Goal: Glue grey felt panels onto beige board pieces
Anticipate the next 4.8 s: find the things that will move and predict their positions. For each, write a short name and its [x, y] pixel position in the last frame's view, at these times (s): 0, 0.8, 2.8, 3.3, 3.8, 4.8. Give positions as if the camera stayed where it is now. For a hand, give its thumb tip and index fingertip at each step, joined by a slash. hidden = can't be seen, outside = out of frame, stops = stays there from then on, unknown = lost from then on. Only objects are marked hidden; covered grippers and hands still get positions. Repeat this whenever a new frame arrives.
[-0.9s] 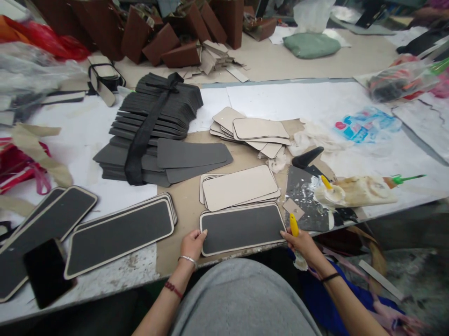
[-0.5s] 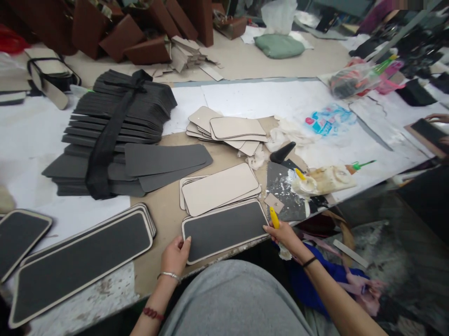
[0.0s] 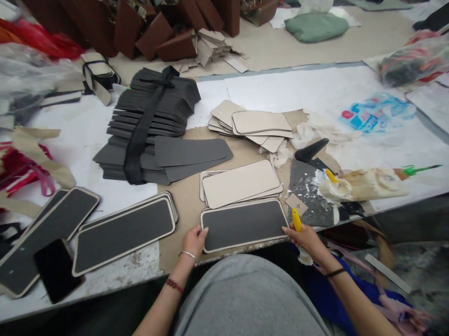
yellow-handled glue brush: [299, 230] [309, 209] [363, 183] [350, 190] [333, 186] [279, 159]
left hand: [208, 228]/[202, 237] [206, 223]/[203, 228] unknown
right hand: [284, 227]/[291, 231] [299, 204]/[296, 211] [357, 185]/[356, 186] [349, 191]/[347, 194] [306, 178]/[307, 181] [274, 157]/[274, 162]

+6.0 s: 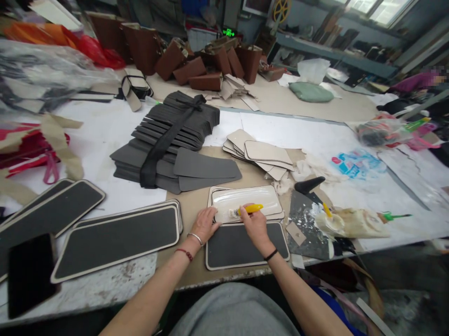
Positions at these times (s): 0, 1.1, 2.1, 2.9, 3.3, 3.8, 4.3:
yellow-handled glue brush: [247, 210] [271, 197] [274, 201] [281, 202] [250, 207] [295, 201] [299, 208]
beige board piece: [246, 202] [246, 202] [246, 202] [246, 202] [246, 202] [249, 204] [268, 199]
left hand: [218, 223]/[218, 214] [219, 223]/[219, 218] [220, 222]/[219, 217] [214, 212]/[212, 211] [213, 210]/[211, 210] [216, 207]/[215, 208] [247, 197]/[244, 195]
right hand: [238, 208]/[236, 212] [265, 194]/[264, 197] [273, 197]/[271, 200] [274, 201]/[272, 204] [245, 205]/[243, 207] [288, 197]/[284, 199] unknown

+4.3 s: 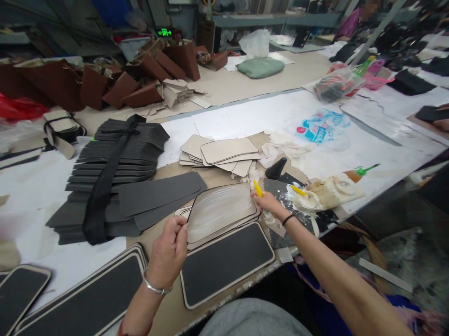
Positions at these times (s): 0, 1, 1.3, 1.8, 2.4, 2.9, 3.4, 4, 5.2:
yellow-handled glue brush: [264, 204] [276, 221] [277, 235] [276, 226] [265, 212] [266, 195] [277, 247] [271, 240] [273, 237]
beige board piece: [221, 213] [209, 250] [226, 263] [224, 264] [224, 264] [224, 264] hidden hidden hidden
grey felt panel: [161, 192] [161, 192] [161, 192] [161, 192] [144, 171] [177, 210] [228, 263] [226, 261] [230, 256]
left hand: [185, 227]/[185, 225] [145, 287]/[143, 285] [178, 290]/[175, 296] [151, 248]/[142, 246] [78, 225]/[81, 210] [83, 294]/[93, 278] [187, 300]/[177, 316] [189, 293]/[182, 309] [190, 290]/[185, 303]

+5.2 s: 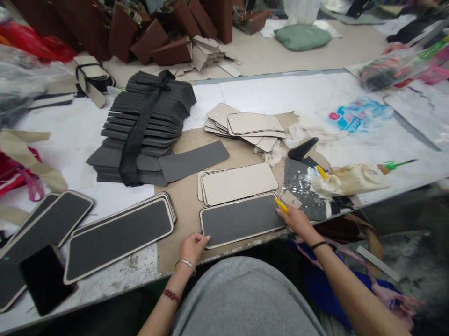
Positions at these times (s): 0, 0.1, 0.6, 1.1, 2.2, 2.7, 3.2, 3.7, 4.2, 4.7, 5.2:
yellow-handled glue brush: [286, 210] [287, 211] [284, 210] [287, 209] [285, 209] [284, 210] [290, 210] [274, 213] [272, 213] stops
left hand: [210, 236]/[204, 244] [211, 235]/[205, 244] [212, 236]/[203, 245] [212, 235]/[204, 244] [203, 239]/[221, 230] [204, 241]/[221, 230] [205, 241]/[221, 230] [207, 241]/[222, 230] [208, 238]/[219, 229] [239, 239]/[244, 223] [236, 237]/[244, 223]
right hand: [278, 209]/[281, 212] [278, 209]/[281, 211] [278, 210]/[280, 209] [278, 209]/[280, 211] [277, 209]/[280, 210] [278, 210]/[279, 211] [282, 208]/[286, 212] [265, 214]/[269, 218] stops

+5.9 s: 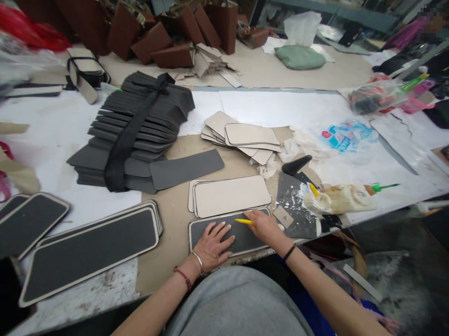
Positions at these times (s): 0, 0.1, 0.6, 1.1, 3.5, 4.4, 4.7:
yellow-handled glue brush: [252, 222] [248, 225] [234, 224] [237, 218] hidden hidden [241, 210]
grey felt panel: [232, 234] [232, 234] [232, 234] [232, 234] [235, 239] [237, 242] [184, 241]
left hand: [229, 252]/[234, 239] [230, 253]/[235, 239] [231, 254]/[235, 239] [231, 254]/[234, 239] [199, 240]/[198, 240] [197, 241]/[196, 244] [125, 259]/[129, 256]
right hand: [251, 223]/[245, 215] [248, 225]/[241, 215] [231, 224]/[224, 220] [233, 220]/[227, 218] unknown

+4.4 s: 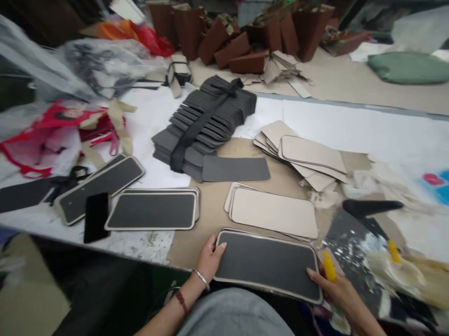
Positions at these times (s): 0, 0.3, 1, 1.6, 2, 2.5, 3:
yellow-handled glue brush: hidden [281, 231] [194, 210] [237, 205] [274, 202] [313, 208] [255, 207]
grey felt panel: [267, 264] [218, 238] [140, 216] [150, 209] stops
left hand: [226, 243]/[223, 244] [170, 230]/[172, 228] [104, 205]/[109, 207] [146, 210]/[145, 210] [235, 221]/[240, 214] stops

